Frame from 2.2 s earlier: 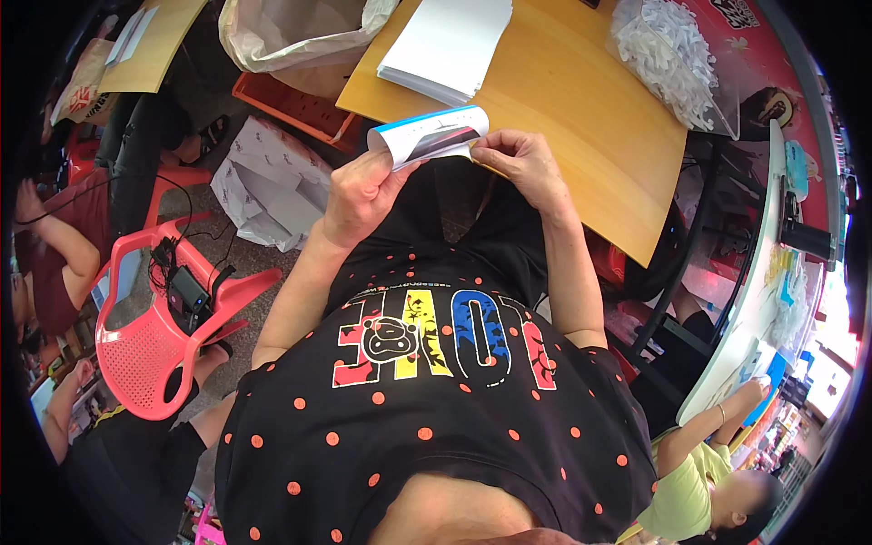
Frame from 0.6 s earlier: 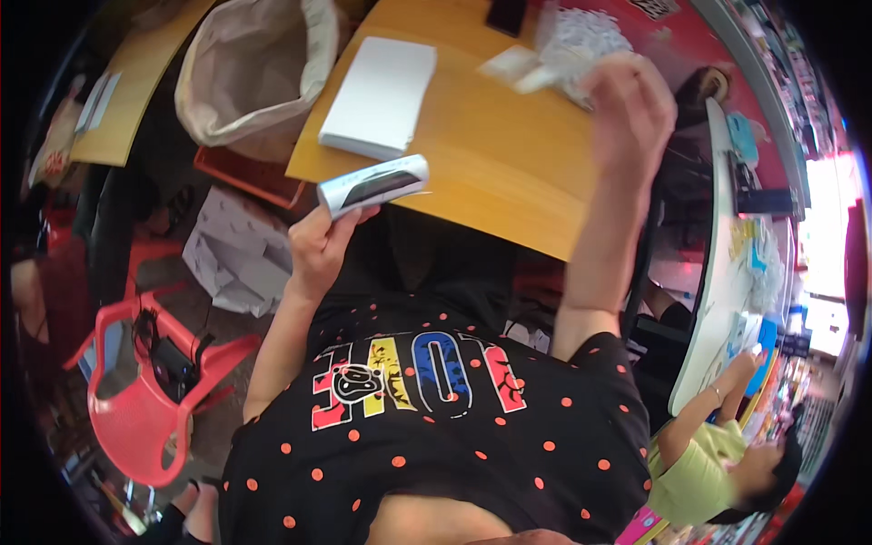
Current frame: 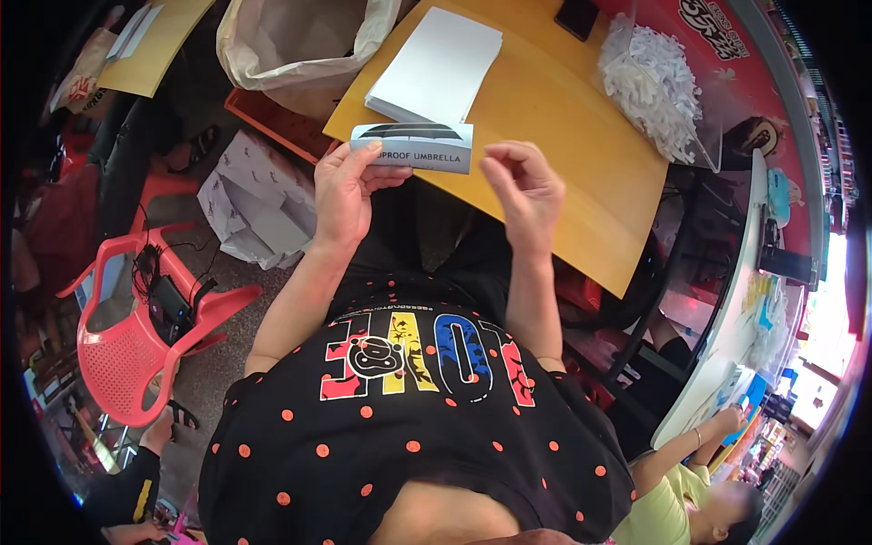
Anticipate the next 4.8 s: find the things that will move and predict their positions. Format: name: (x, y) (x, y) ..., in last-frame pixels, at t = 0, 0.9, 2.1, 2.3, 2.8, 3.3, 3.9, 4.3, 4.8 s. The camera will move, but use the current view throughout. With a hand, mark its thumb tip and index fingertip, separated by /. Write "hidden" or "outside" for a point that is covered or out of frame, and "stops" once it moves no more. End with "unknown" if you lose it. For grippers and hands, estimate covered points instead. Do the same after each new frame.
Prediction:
printed paper umbrella sleeve: (413, 147) (429, 157) (437, 168) (428, 187) (324, 9) hidden hidden hidden hidden
printed paper umbrella sleeve: (436, 64) (436, 64) (436, 64) (436, 64) (436, 64) (439, 63) (393, 161) (422, 186) (427, 174)
left hand: (372, 144)/(389, 143) (395, 159)/(411, 159) (392, 168)/(393, 172) (380, 179)/(380, 185) (294, 82)/(290, 68) (352, 172)/(358, 157) (371, 156)/(380, 123) (392, 212)/(415, 212) (387, 204)/(401, 194)
right hand: (489, 158)/(493, 154) (456, 165)/(457, 154) (483, 169)/(474, 174) (478, 183)/(472, 192) (477, 150)/(470, 148) (456, 127)/(454, 125) (460, 214)/(457, 206) (473, 169)/(465, 166) (480, 173)/(482, 166)

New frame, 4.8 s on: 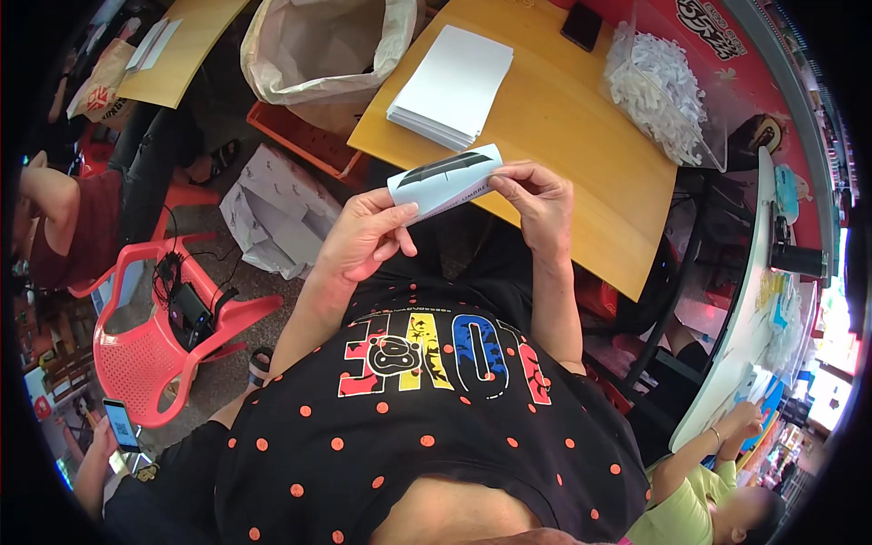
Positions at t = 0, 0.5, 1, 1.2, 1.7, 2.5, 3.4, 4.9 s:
printed paper umbrella sleeve: (446, 183) (447, 173) (444, 173) (443, 173) (445, 176) (435, 163) (435, 167) (428, 177)
left hand: (410, 210)/(422, 201) (427, 203)/(435, 184) (420, 193)/(430, 183) (417, 189)/(428, 178) (416, 187)/(430, 183) (417, 187)/(422, 175) (421, 195)/(426, 182) (412, 207)/(413, 192)

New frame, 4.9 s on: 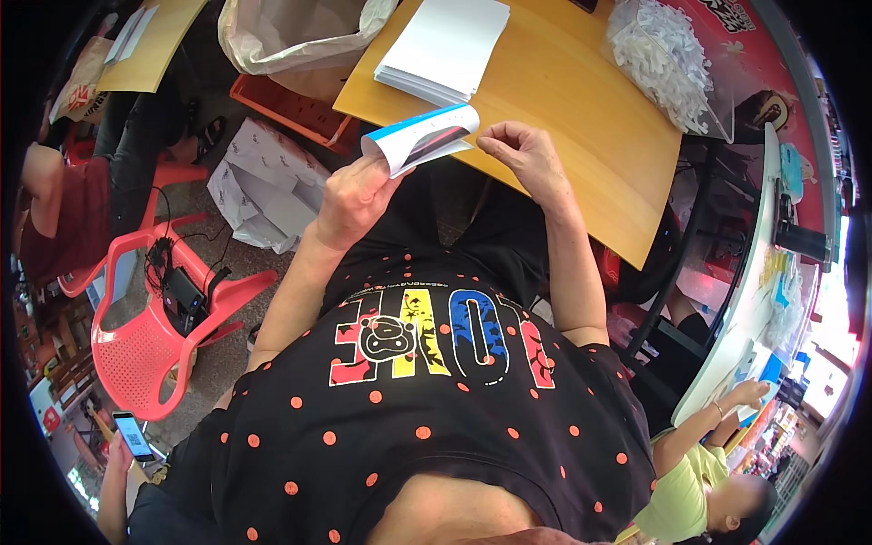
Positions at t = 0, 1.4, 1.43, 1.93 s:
white adhesive backing strip: hidden (451, 163) (451, 164) (454, 182)
right hand: (481, 141)/(479, 142) (471, 157)/(472, 161) (470, 159)/(472, 163) (473, 192)/(469, 194)

